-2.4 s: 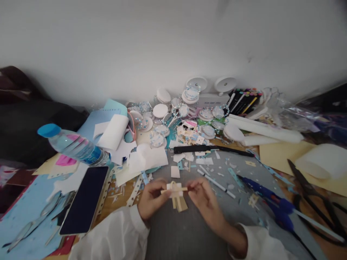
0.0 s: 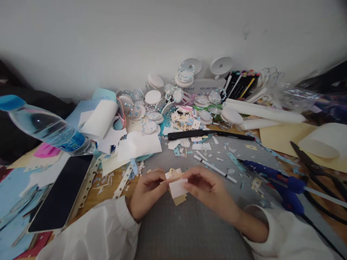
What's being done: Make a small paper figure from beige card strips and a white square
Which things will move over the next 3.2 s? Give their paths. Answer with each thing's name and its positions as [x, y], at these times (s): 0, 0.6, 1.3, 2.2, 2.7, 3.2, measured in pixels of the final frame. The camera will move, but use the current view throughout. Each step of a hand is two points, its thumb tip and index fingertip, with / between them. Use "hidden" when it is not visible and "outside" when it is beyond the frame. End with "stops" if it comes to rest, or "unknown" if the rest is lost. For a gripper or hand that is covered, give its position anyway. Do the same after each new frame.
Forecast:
beige card strip figure: [174, 177] [175, 185] [177, 191] [176, 197] [176, 185] [177, 186]
white paper square: [178, 188] [177, 187] [178, 186] [178, 192] [180, 180] [175, 180]
left hand: [173, 181]/[172, 187] [174, 189]/[174, 195] [176, 189]/[174, 197] [176, 191]/[170, 203] [172, 184]/[173, 172] [177, 190]/[172, 175]
right hand: [185, 184]/[184, 179] [183, 184]/[183, 179] [183, 184]/[184, 181] [181, 188]/[187, 196] [185, 178]/[190, 187] [179, 185]/[184, 190]

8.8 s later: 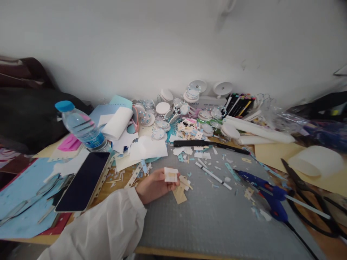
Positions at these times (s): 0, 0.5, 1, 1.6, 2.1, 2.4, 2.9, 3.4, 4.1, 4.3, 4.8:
white paper square: [171, 175] [171, 174] [169, 171] [173, 170] [174, 172] [176, 176] [177, 181] stops
blue hot glue gun: [268, 191] [268, 191] [273, 194] [279, 151] [219, 164] [213, 163] [209, 165] [210, 171] [210, 172] [210, 172] [211, 175]
left hand: [167, 176]/[177, 172] [166, 174]/[177, 173] [165, 171]/[175, 169] [169, 174]/[176, 164] [171, 175]/[177, 162] [173, 183]/[179, 171] [175, 190]/[181, 175] [176, 193]/[181, 176] [174, 193]/[181, 176] [173, 191]/[179, 174] [174, 189]/[180, 173]

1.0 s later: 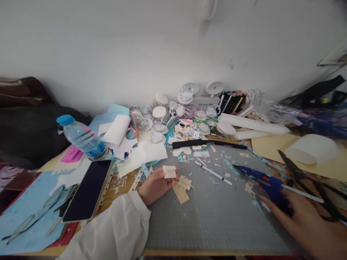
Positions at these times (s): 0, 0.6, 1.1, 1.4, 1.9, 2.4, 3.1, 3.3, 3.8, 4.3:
white paper square: [169, 172] [173, 171] [174, 172] [176, 177] [177, 181] stops
blue hot glue gun: [266, 184] [260, 144] [214, 163] [209, 165] [206, 167] [208, 174] [211, 177] [212, 177] [214, 181] [215, 183]
left hand: [165, 172]/[175, 170] [170, 175]/[175, 165] [170, 176]/[176, 163] [173, 184]/[178, 172] [175, 190]/[181, 175] stops
right hand: [263, 195]/[274, 196] [243, 153]/[252, 162] [212, 175]/[215, 174] [209, 177]/[214, 176] [208, 178]/[211, 175] [209, 182]/[212, 181] [212, 183]/[213, 182] [212, 183]/[213, 181] [213, 187]/[214, 184] [212, 189]/[214, 184]

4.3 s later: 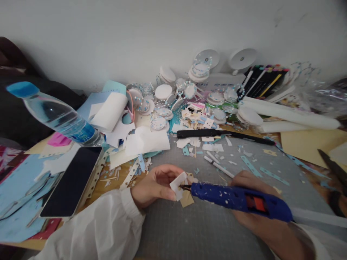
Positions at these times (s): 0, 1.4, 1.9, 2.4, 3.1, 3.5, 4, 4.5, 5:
white paper square: [179, 186] [178, 184] [177, 182] [177, 178] [170, 168] [173, 173] [175, 176] [172, 172] [172, 175]
blue hot glue gun: [241, 200] [245, 205] [248, 203] [251, 198] [306, 179] [303, 178] stops
left hand: [176, 202]/[185, 176] [174, 199]/[182, 174] [173, 197]/[181, 172] [172, 192]/[179, 168] [170, 176]/[174, 162] [172, 181]/[176, 166] [175, 185]/[179, 168] [171, 181]/[177, 165] [170, 184]/[177, 165]
right hand: [227, 198]/[229, 191] [228, 203]/[231, 193] [231, 198]/[233, 188] [226, 187]/[233, 186] [293, 184]/[302, 179] [264, 236]/[252, 218] [191, 186]/[189, 183] [191, 185]/[191, 176] [197, 190]/[200, 171]

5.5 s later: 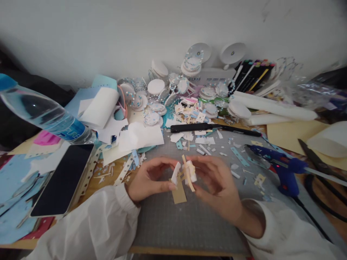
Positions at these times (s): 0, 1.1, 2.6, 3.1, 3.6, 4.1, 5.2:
beige card strip figure: [189, 173] [183, 175] [178, 178] [178, 174] [179, 179] [169, 174] [178, 188]
white paper square: [176, 173] [180, 174] [178, 178] [180, 173] [180, 176] [169, 170] [176, 184]
left hand: [176, 189]/[178, 164] [177, 177]/[178, 168] [181, 180]/[168, 184] [178, 174]/[172, 176] [182, 180]/[173, 188] [169, 168]/[165, 184] [174, 180]/[160, 188]
right hand: [192, 185]/[201, 161] [187, 184]/[192, 166] [184, 176]/[183, 179] [183, 179]/[181, 174] [183, 177]/[183, 176] [186, 175]/[187, 178] [213, 157]/[213, 158]

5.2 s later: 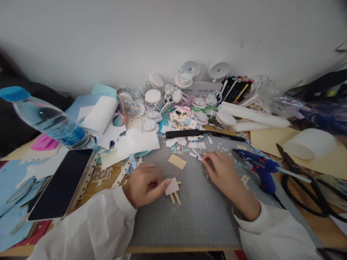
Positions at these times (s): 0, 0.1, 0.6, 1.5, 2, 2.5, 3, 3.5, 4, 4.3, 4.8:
white pen with black band: [205, 162] [205, 160] [178, 190] [185, 211] [250, 215] [314, 218] [267, 184] [208, 171] [197, 173] [195, 178] [196, 181]
left hand: [169, 181]/[157, 189] [162, 171]/[159, 179] [175, 195]/[168, 193] [185, 216]/[165, 219] outside [169, 259]/outside [202, 254]/[186, 228] [213, 259]/[191, 214] [205, 218]/[194, 209] [204, 217]/[196, 203] [204, 218]/[198, 202]
right hand: [204, 161]/[204, 161] [205, 161]/[203, 160] [184, 190]/[181, 192] [208, 223]/[190, 211] unknown

